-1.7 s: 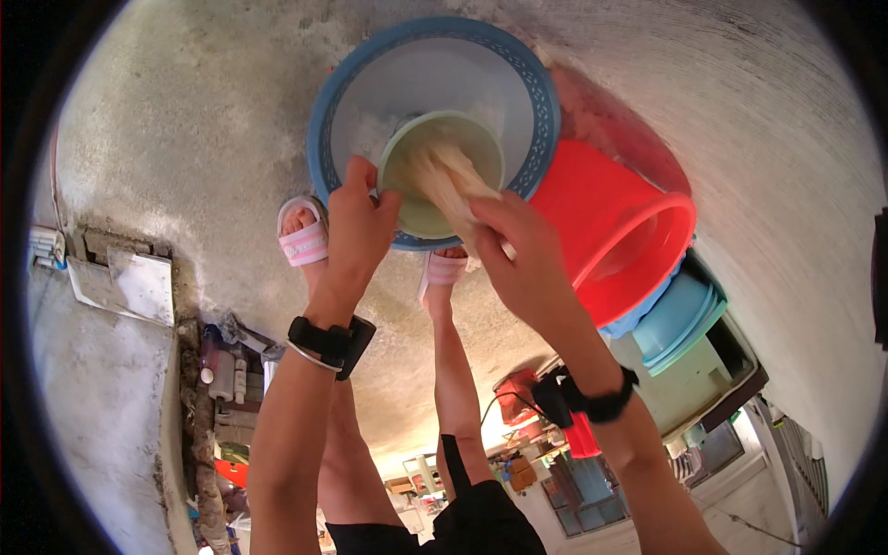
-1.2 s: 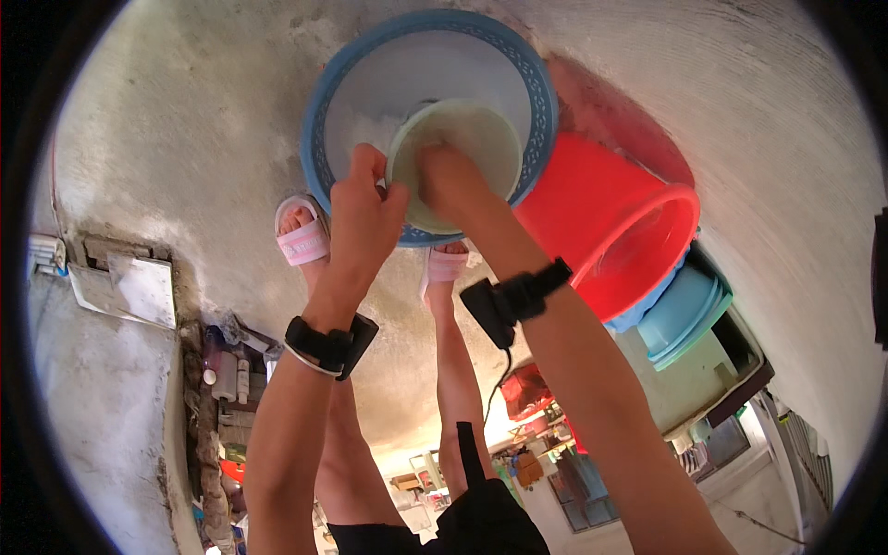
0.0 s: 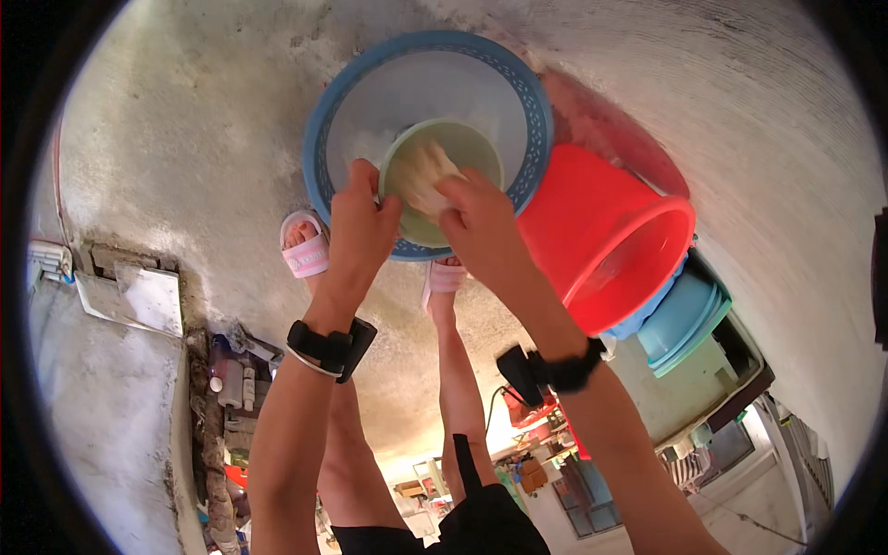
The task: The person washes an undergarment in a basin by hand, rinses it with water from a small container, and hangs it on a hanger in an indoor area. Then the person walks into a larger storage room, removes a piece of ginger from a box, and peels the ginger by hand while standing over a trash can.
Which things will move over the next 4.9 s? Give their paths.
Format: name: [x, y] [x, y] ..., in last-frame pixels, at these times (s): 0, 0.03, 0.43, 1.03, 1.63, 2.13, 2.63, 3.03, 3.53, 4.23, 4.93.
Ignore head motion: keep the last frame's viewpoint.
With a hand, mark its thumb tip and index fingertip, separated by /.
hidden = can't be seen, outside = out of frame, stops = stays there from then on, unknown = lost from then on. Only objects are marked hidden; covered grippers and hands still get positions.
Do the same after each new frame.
beige underwear: [429, 175] [434, 178] [573, 242] [628, 231] [532, 222] [493, 198] [472, 215] [526, 292] hidden hidden hidden
small green plastic basin: [441, 182] [440, 182] [454, 221] [459, 230] [314, 22] stops
left hand: [387, 196]/[374, 191] [386, 195]/[373, 189] [420, 227]/[415, 225] [379, 239]/[389, 247] [287, 56]/[270, 60] [480, 197]/[481, 182] [493, 204]/[497, 226] [535, 286]/[533, 288] unknown
right hand: [449, 205]/[439, 186] [461, 214]/[451, 194] [619, 311]/[622, 272] [676, 314]/[686, 273] [575, 278]/[579, 236] [499, 202]/[498, 184] [517, 198]/[501, 226] [562, 279]/[539, 289] unknown

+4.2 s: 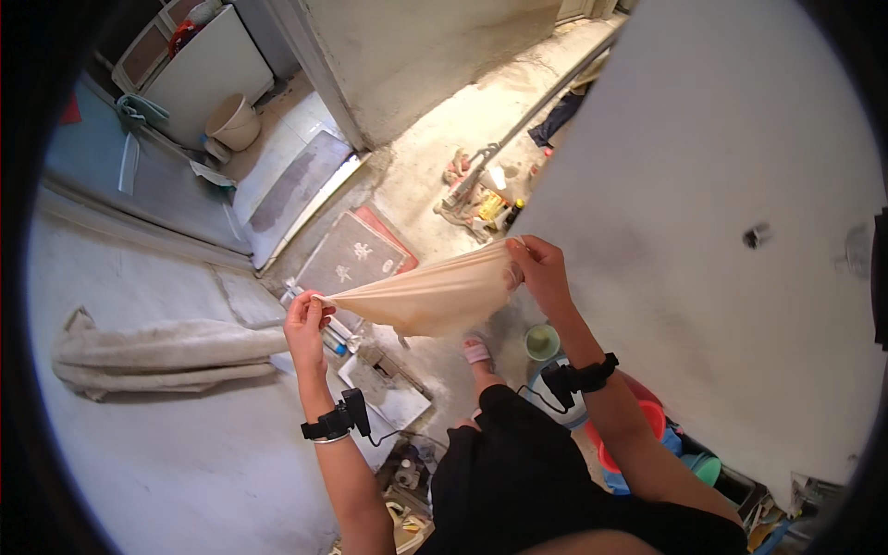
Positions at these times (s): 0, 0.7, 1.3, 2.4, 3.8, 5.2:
beige underwear: [433, 294] [336, 100] [400, 9] outside outside hidden
left hand: [314, 297]/[319, 295] [272, 69]/[280, 65] outside outside unknown
right hand: [512, 245]/[510, 260] [413, 102]/[422, 98] [476, 29]/[480, 31] outside unknown

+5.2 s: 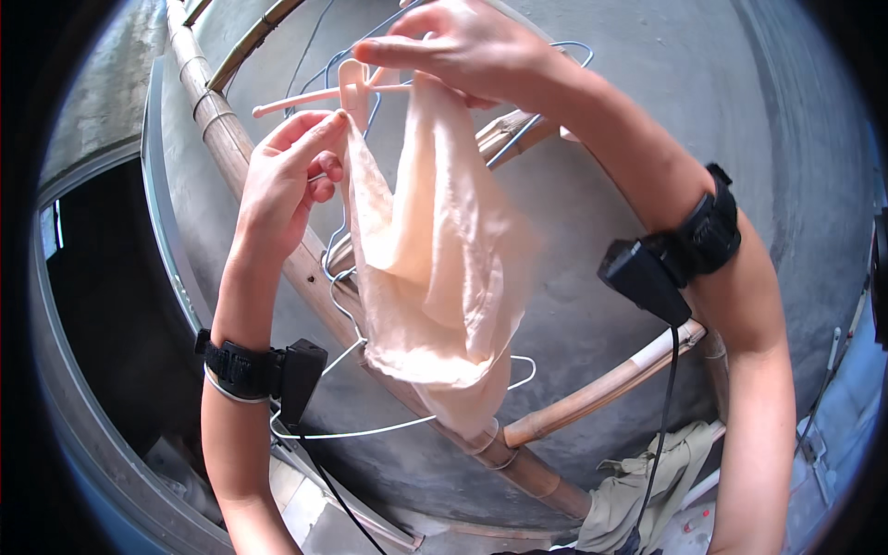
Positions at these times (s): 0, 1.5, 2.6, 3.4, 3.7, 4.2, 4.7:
beige underwear: [437, 264] [426, 214] [400, 253] [586, 268] [574, 231] [545, 238] [532, 244]
pink plastic clip hanger: [388, 86] [420, 86] [425, 94] [530, 66] [525, 61] [490, 70] [478, 75]
left hand: [338, 117]/[344, 121] [340, 99]/[353, 103] [334, 112]/[338, 113] [587, 149]/[561, 111] [594, 115]/[588, 123] [579, 115]/[571, 118] [551, 119]/[547, 121]
right hand: [358, 66]/[410, 80] [324, 66]/[369, 79] [325, 79]/[382, 91] [621, 123]/[608, 121] [632, 75]/[624, 78] [587, 45]/[591, 72] [568, 47]/[575, 74]

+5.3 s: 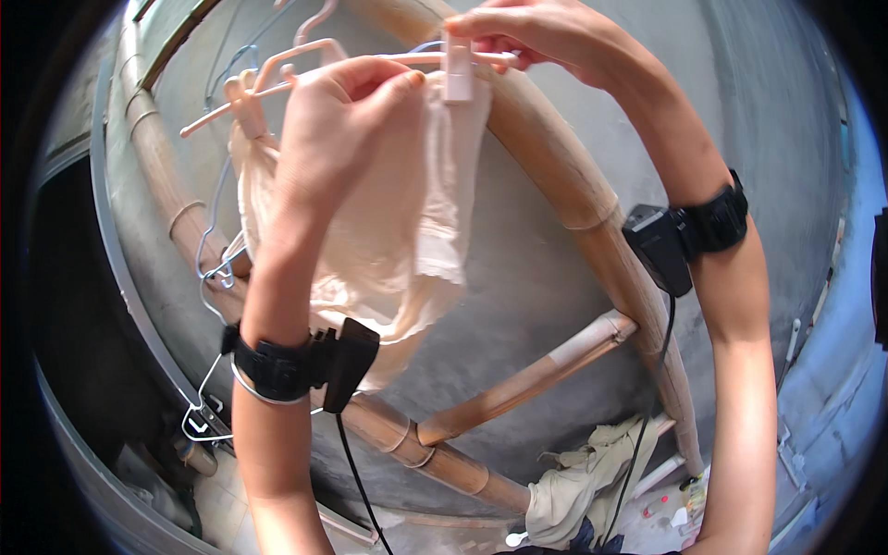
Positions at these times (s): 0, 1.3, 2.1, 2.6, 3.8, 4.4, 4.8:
beige underwear: [377, 222] [401, 240] [403, 239] [395, 254] [345, 244] [345, 244] hidden
pink plastic clip hanger: [326, 58] [327, 56] [344, 62] [323, 62] [323, 62] [323, 62] hidden
left hand: [412, 79]/[412, 78] [214, 127]/[230, 125] [220, 113]/[247, 109] [214, 122]/[233, 122] [185, 346]/[188, 318] [715, 541]/[714, 525] [732, 524]/[735, 515]
right hand: [459, 20]/[466, 52] [201, 73]/[237, 80] [206, 76]/[242, 84] [251, 164]/[284, 132] [678, 316]/[677, 282] [796, 495]/[788, 496] unknown

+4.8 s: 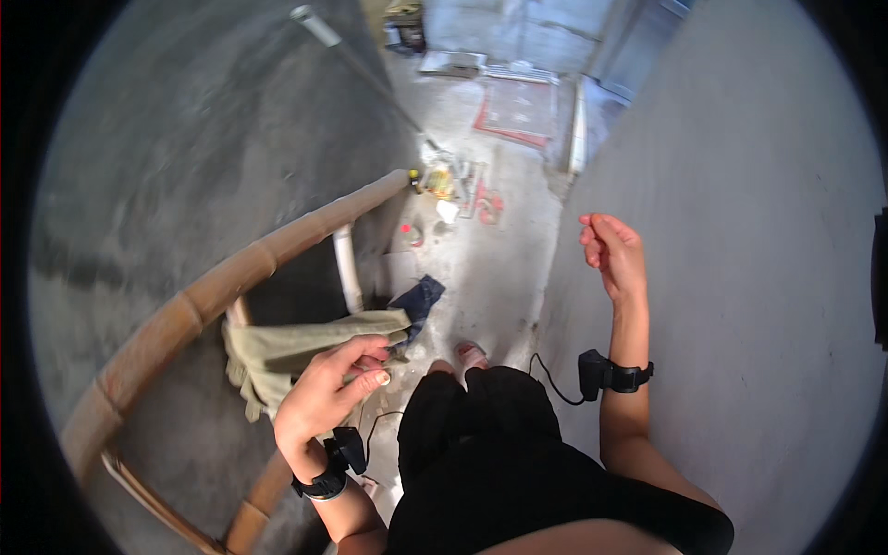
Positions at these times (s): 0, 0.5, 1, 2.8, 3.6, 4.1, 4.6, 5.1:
left hand: [385, 376]/[385, 346] [409, 223]/[412, 214] [421, 133]/[420, 134] [478, 21]/[473, 24] [415, 38]/[410, 46] [371, 42]/[368, 50] [320, 41]/[320, 48] [297, 42]/[296, 47]
right hand: [598, 215]/[584, 221] [622, 187]/[612, 192] [608, 107]/[601, 113] [598, 3]/[594, 6] outside/[537, 4] outside outside outside

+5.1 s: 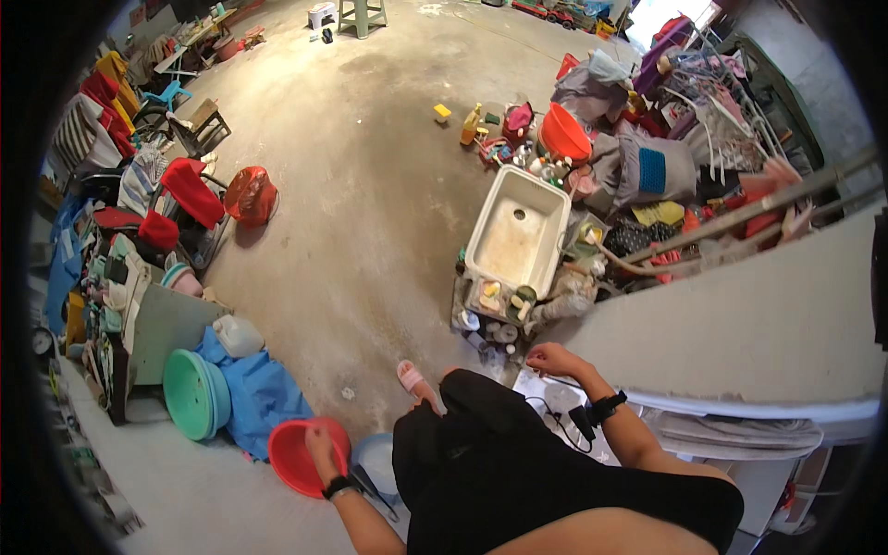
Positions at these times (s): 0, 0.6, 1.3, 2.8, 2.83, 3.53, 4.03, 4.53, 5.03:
left hand: [319, 433]/[316, 434] [261, 293]/[263, 297] [273, 109]/[275, 110] [332, 14]/[331, 15] [330, 17]/[328, 19] [346, 16]/[346, 19] outside outside outside
right hand: [523, 364]/[526, 365] [433, 212]/[438, 221] [409, 115]/[413, 123] [398, 33]/[396, 36] [401, 31]/[400, 35] [444, 10]/[442, 12] outside/[453, 0] outside outside

